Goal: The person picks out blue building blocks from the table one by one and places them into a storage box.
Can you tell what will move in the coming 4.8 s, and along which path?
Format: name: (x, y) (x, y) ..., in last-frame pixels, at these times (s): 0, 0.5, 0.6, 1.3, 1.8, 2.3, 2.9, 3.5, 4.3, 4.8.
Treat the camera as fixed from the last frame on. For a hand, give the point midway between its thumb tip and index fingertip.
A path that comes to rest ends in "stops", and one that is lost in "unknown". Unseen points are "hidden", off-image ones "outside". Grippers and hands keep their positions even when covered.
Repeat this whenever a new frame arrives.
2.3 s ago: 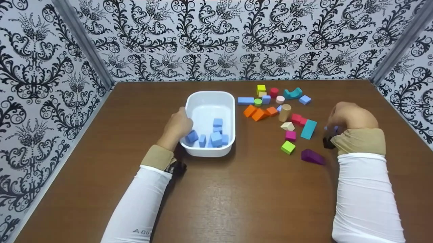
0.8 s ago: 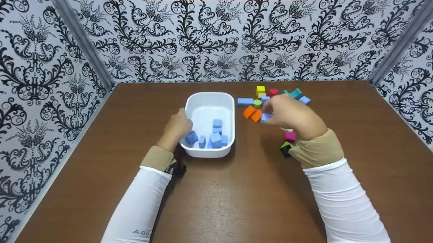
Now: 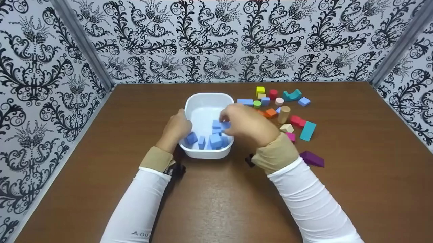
small blue block: (225, 126) (206, 137) (200, 138) (206, 141) (208, 141) stops
right hand: (225, 129) (203, 139) (198, 141) (205, 143) (209, 143) (207, 143) (207, 141) (218, 125) (269, 90) (298, 87)

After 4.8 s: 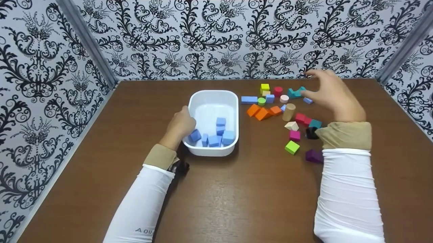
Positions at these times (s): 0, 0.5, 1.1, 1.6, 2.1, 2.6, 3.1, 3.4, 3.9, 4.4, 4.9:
flat square blue block: (308, 101) (308, 101) (308, 101) hidden hidden hidden (313, 95) (303, 86) (268, 91) (237, 102) (220, 117)
right hand: (304, 84) (318, 94) (312, 97) unknown

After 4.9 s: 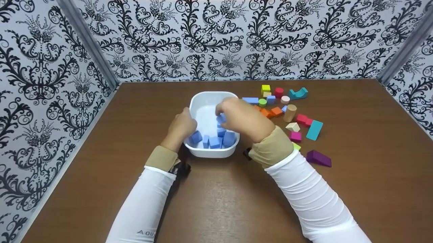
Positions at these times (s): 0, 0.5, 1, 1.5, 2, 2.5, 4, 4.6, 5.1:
flat square blue block: (221, 119) (214, 126) (213, 130) (208, 126) (210, 129) stops
right hand: (221, 123) (214, 131) (212, 134) (207, 130) (210, 134) (210, 135) (269, 95) (285, 107) (285, 113)

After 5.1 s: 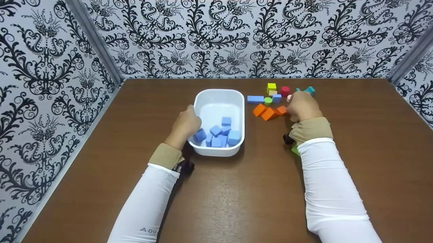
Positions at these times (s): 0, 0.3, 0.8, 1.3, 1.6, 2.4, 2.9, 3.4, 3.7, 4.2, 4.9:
small blue cube: hidden hidden hidden (288, 99) (282, 93) (240, 106) (221, 123) (215, 128) stops
right hand: (291, 112) (292, 112) (293, 112) (292, 103) (285, 96) (240, 109) (220, 127) (216, 132) (212, 131) (213, 132) (230, 113)

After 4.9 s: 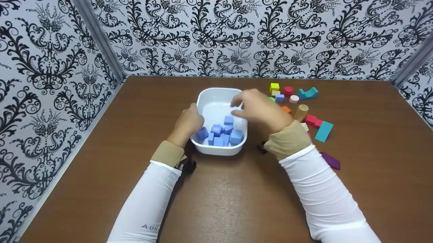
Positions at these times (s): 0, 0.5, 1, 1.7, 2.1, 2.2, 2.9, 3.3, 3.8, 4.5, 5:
long rectangular blue block: (258, 99) (258, 99) (258, 99) (256, 97) (255, 96) (256, 94) (254, 95) (253, 104) (243, 109) (229, 115) (219, 125)
right hand: (233, 112) (256, 101) (261, 96) (255, 97) (258, 96) (259, 96) (255, 97) (252, 107) (240, 114) (227, 119) (217, 129)

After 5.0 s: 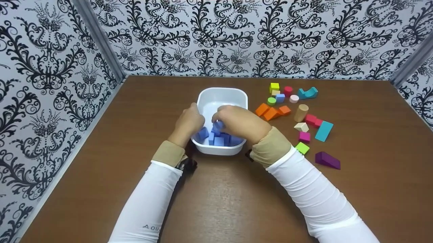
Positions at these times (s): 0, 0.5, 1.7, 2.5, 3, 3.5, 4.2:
right hand: (218, 129) (218, 130) (218, 128) (250, 100) (270, 94) (276, 98) (278, 104)

